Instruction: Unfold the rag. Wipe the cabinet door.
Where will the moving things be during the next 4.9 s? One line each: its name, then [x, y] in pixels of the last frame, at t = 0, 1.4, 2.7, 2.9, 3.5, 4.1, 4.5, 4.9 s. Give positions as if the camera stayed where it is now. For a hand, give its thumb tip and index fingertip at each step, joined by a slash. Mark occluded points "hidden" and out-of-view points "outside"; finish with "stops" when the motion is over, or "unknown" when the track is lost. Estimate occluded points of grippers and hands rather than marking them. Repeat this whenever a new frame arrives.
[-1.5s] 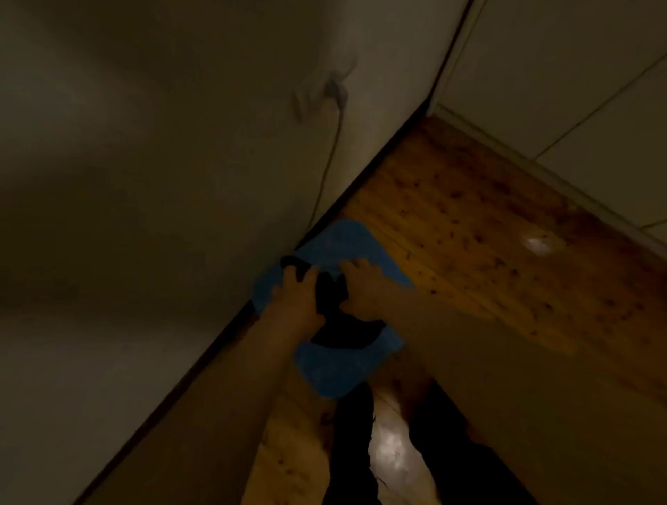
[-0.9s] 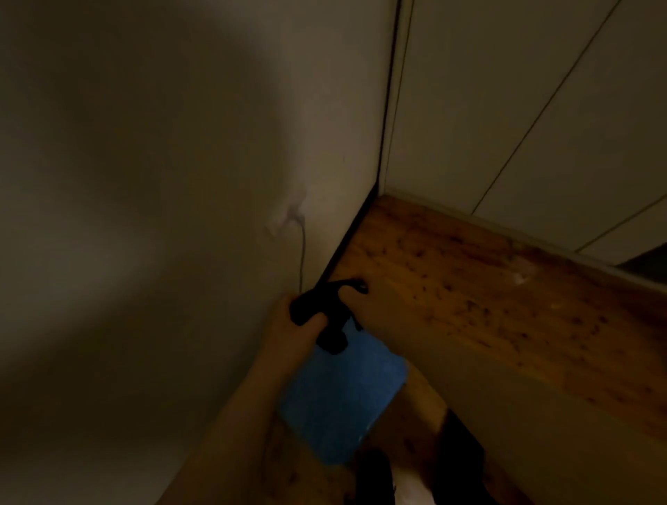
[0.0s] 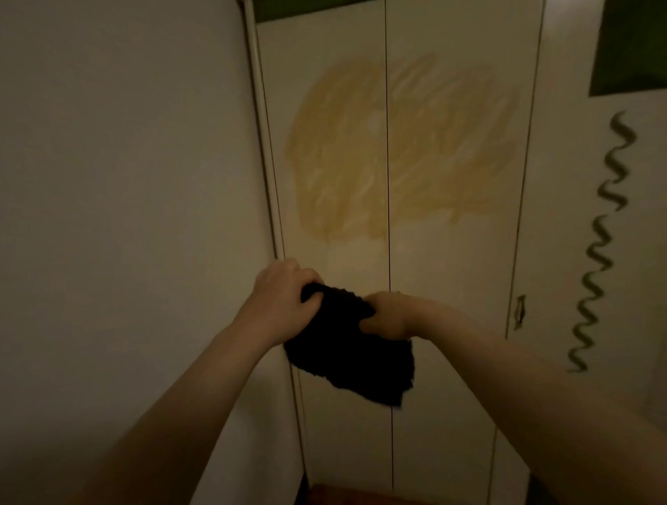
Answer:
black striped rag: [349, 349] [404, 225] [354, 170] [342, 169] [326, 150] [315, 126] [311, 113] [307, 114]
left hand: [320, 287]/[327, 283] [405, 179]/[397, 186] [329, 120]/[326, 130] [323, 113]/[323, 121] [302, 93]/[311, 92] [283, 83]/[282, 72] [286, 83]/[277, 69] [285, 85]/[282, 81]
right hand: [356, 324]/[356, 324] [412, 209]/[410, 208] [366, 117]/[357, 128] [357, 116]/[353, 131] [341, 97]/[336, 103] [325, 87]/[325, 67] [317, 92]/[316, 83] [304, 97]/[313, 79]

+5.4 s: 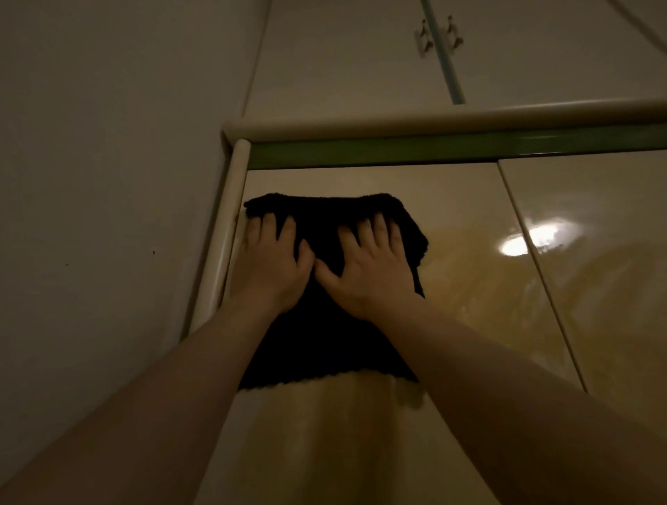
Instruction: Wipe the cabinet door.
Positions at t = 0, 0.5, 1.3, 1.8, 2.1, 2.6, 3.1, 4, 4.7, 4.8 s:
black striped rag: [321, 298] [318, 288] [331, 296] [336, 288] [342, 290] [375, 366] [434, 265] [452, 322] [482, 334] [514, 370]
left hand: [303, 238]/[286, 215] [285, 226]/[274, 234] [299, 235]/[301, 242] [301, 227]/[289, 223] [319, 240]/[300, 237] [371, 327]/[333, 277] [434, 231]/[393, 199] [444, 278]/[400, 255] [470, 291]/[425, 279] [501, 325]/[449, 302]
right hand: [318, 256]/[341, 214] [326, 248]/[345, 216] [350, 228]/[362, 210] [367, 231]/[370, 226] [340, 240]/[353, 219] [376, 311]/[395, 295] [443, 218]/[451, 205] [466, 266]/[470, 257] [495, 275]/[499, 278] [524, 306]/[526, 309]

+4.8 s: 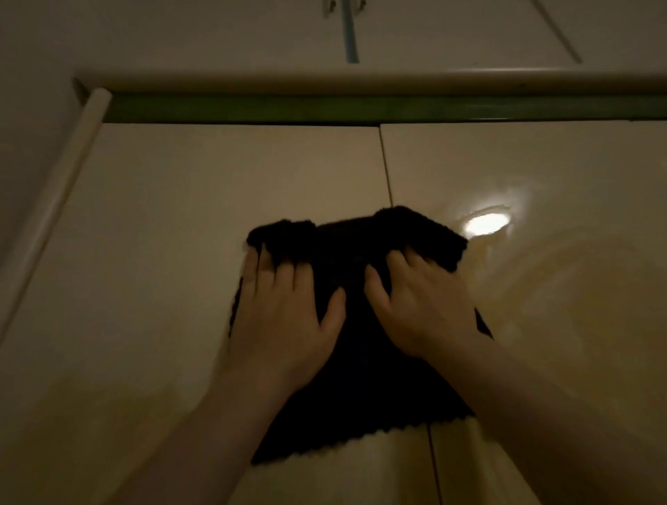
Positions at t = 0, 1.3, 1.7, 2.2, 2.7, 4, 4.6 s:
black striped rag: [357, 333] [531, 342] [503, 244] [568, 325] [586, 282] [648, 266] outside
left hand: [340, 286]/[306, 267] [519, 291]/[468, 290] [499, 203]/[450, 185] [559, 276]/[497, 269] [591, 237]/[525, 210] [658, 222]/[586, 201] outside/[640, 341]
right hand: [368, 267]/[383, 273] [549, 287]/[549, 296] [526, 194]/[522, 190] [584, 268]/[576, 269] [607, 228]/[596, 220] outside/[661, 221] outside

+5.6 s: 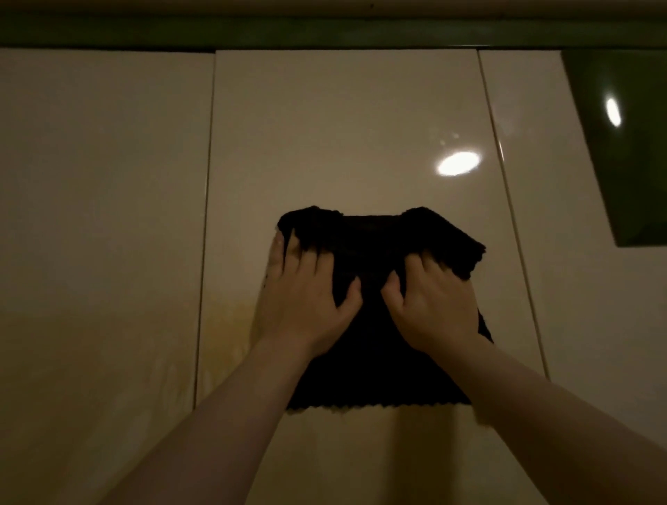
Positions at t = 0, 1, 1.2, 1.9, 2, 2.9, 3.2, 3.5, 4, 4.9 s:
black striped rag: [375, 310] [271, 319] [212, 289] outside outside outside outside outside [51, 307] [90, 392]
left hand: [357, 274]/[328, 234] [242, 279]/[223, 238] [182, 245]/[168, 222] outside outside outside outside outside [12, 270]/[11, 253] [80, 365]/[79, 316]
right hand: [393, 271]/[405, 269] [285, 277]/[307, 288] [220, 242]/[246, 248] outside/[41, 250] outside/[36, 254] outside/[42, 249] outside/[48, 279] [1, 372]/[39, 369] [65, 256]/[104, 249] [114, 351]/[136, 361]

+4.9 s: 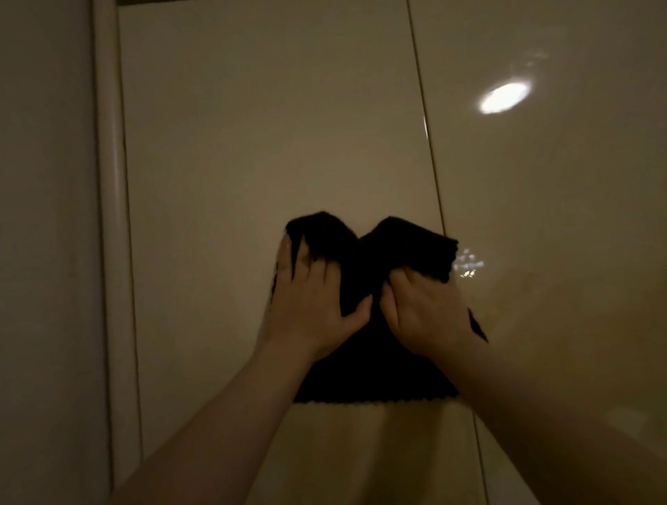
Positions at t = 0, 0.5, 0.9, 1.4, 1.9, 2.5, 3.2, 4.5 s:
black striped rag: [373, 314] [402, 241] [443, 334] [482, 261] [518, 245] [601, 328] [656, 287] [660, 270]
left hand: [368, 292]/[331, 255] [392, 212]/[346, 193] [435, 306]/[399, 286] [476, 237]/[441, 207] [508, 215]/[467, 221] [593, 307]/[576, 253] [654, 262]/[591, 235] [663, 239]/[609, 199]
right hand: [388, 279]/[398, 288] [423, 201]/[430, 195] [455, 300]/[458, 313] [491, 214]/[498, 220] [536, 204]/[536, 215] [601, 297]/[609, 308] outside outside

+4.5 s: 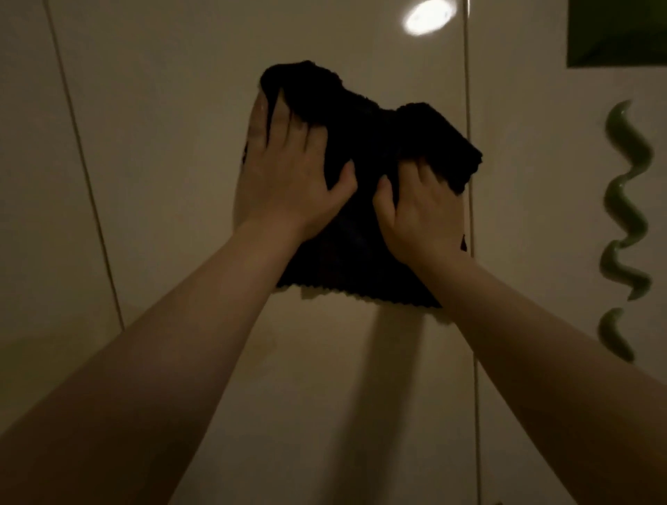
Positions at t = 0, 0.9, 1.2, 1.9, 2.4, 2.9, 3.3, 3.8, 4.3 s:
black striped rag: [363, 196] [297, 408] [294, 408] [285, 427] [308, 494] outside outside outside [293, 432]
left hand: [350, 156]/[317, 105] [280, 376]/[264, 332] [278, 378]/[263, 331] [258, 356]/[251, 272] [254, 425]/[250, 442] outside [235, 420]/[234, 404] [214, 433]/[224, 385] [162, 375]/[156, 369]
right hand: [384, 174]/[399, 155] [314, 378]/[325, 389] [307, 381]/[313, 374] [291, 352]/[363, 310] [293, 310]/[291, 359] [403, 325]/[380, 358] [469, 381]/[501, 424] [460, 401]/[470, 471] [395, 357]/[398, 335]

